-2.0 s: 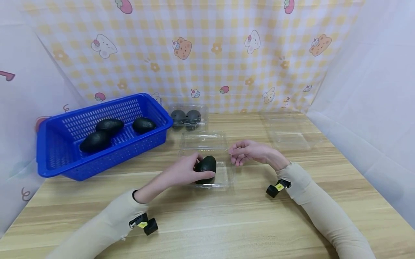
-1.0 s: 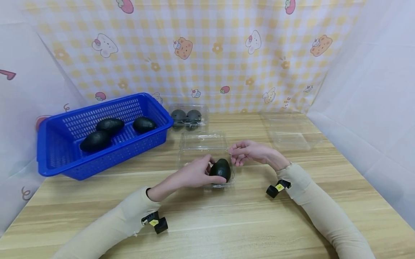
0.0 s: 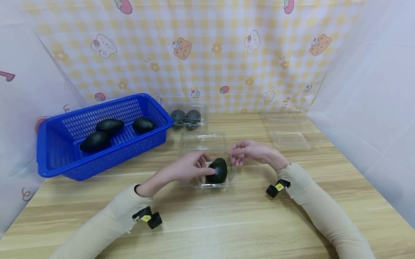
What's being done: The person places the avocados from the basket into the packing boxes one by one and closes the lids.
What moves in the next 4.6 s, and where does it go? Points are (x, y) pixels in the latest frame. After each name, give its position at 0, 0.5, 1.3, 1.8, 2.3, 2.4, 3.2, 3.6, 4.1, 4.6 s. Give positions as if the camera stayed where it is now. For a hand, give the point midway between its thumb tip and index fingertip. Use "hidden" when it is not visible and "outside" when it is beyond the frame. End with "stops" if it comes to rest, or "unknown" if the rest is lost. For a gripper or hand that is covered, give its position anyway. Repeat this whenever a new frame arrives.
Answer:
dark green avocado: (217, 170) (211, 170) (203, 169) stops
left hand: (210, 167) (205, 158) (190, 139) (174, 127) (159, 121) (157, 120) (140, 124) (140, 125) (141, 126) (136, 131)

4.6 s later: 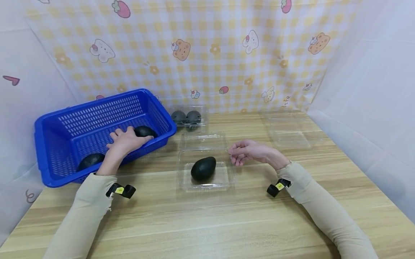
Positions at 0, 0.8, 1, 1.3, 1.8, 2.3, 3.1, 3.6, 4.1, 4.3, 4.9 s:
dark green avocado: hidden hidden hidden hidden (131, 133) (131, 127) (139, 120) (145, 120) (156, 124) (162, 129) (176, 140)
left hand: (136, 132) (130, 138) (130, 137) (131, 139) (131, 133) (130, 124) (137, 115) (144, 116) (156, 121) (162, 124) (177, 135)

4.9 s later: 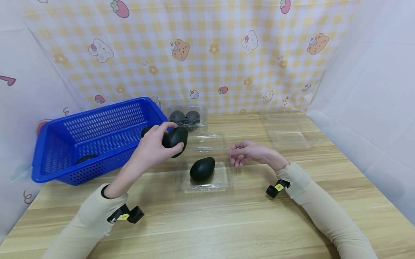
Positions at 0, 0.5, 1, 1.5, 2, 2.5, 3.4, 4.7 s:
dark green avocado: (175, 140) (184, 149) (190, 155) (194, 161) (199, 167) (200, 168) (198, 169) (196, 170)
left hand: (176, 135) (186, 145) (192, 152) (197, 158) (202, 163) (203, 163) (198, 159) (178, 149)

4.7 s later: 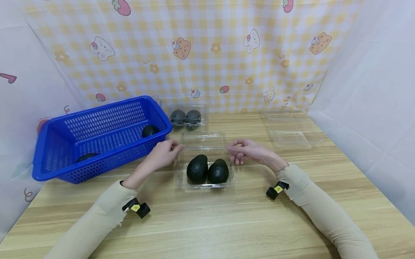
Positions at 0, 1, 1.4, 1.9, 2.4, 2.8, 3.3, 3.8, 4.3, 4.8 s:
clear plastic clamshell box: (205, 162) (206, 163) (207, 163) (208, 159) (209, 154) (208, 152) (209, 156) (209, 159) stops
right hand: (226, 149) (228, 152) (229, 153) (230, 152) (231, 147) (231, 144) (231, 143) (233, 143) (233, 145) (232, 150)

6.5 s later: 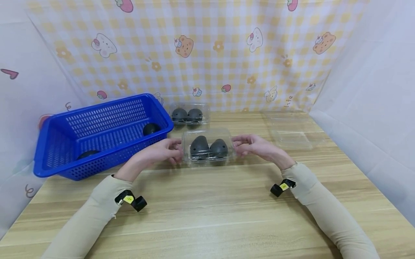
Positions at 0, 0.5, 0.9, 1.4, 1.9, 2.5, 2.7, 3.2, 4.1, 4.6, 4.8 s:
dark green avocado: (219, 150) (216, 149) (216, 149) (216, 149) (216, 149) (216, 147) (216, 147) (218, 146) (229, 145) (237, 143) (240, 143)
dark green avocado: (200, 148) (197, 147) (197, 147) (197, 147) (197, 147) (197, 145) (197, 145) (199, 144) (211, 142) (219, 140) (221, 139)
clear plastic clamshell box: (207, 147) (208, 147) (208, 147) (207, 146) (207, 145) (206, 145) (207, 145) (209, 144) (220, 142) (228, 140) (231, 139)
left hand: (179, 147) (180, 151) (181, 158) (182, 161) (181, 160) (181, 160) (181, 160) (185, 158) (198, 156) (207, 153) (210, 152)
right hand: (232, 145) (232, 152) (232, 158) (231, 157) (231, 156) (231, 157) (231, 157) (233, 155) (245, 153) (252, 150) (255, 149)

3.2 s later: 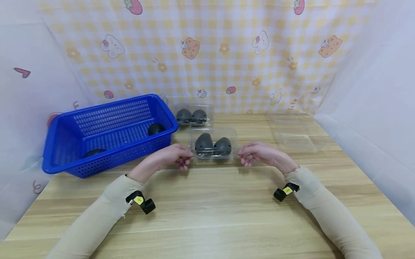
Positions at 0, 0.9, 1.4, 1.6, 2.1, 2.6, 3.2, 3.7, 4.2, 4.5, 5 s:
dark green avocado: (222, 147) (233, 146) (241, 145) (244, 144) (247, 140) (248, 135) (246, 129) (245, 125) (244, 122) stops
dark green avocado: (204, 145) (215, 143) (223, 141) (226, 141) (230, 136) (231, 132) (229, 126) (229, 122) (229, 119) stops
clear plastic clamshell box: (213, 145) (225, 143) (233, 141) (236, 141) (239, 136) (240, 132) (238, 126) (237, 122) (236, 119) stops
left hand: (189, 159) (202, 156) (211, 154) (214, 153) (220, 147) (221, 142) (222, 136) (221, 131) (222, 128) (221, 126) (221, 123)
right hand: (237, 156) (249, 154) (256, 152) (259, 151) (262, 147) (260, 141) (258, 133) (255, 129) (254, 125) stops

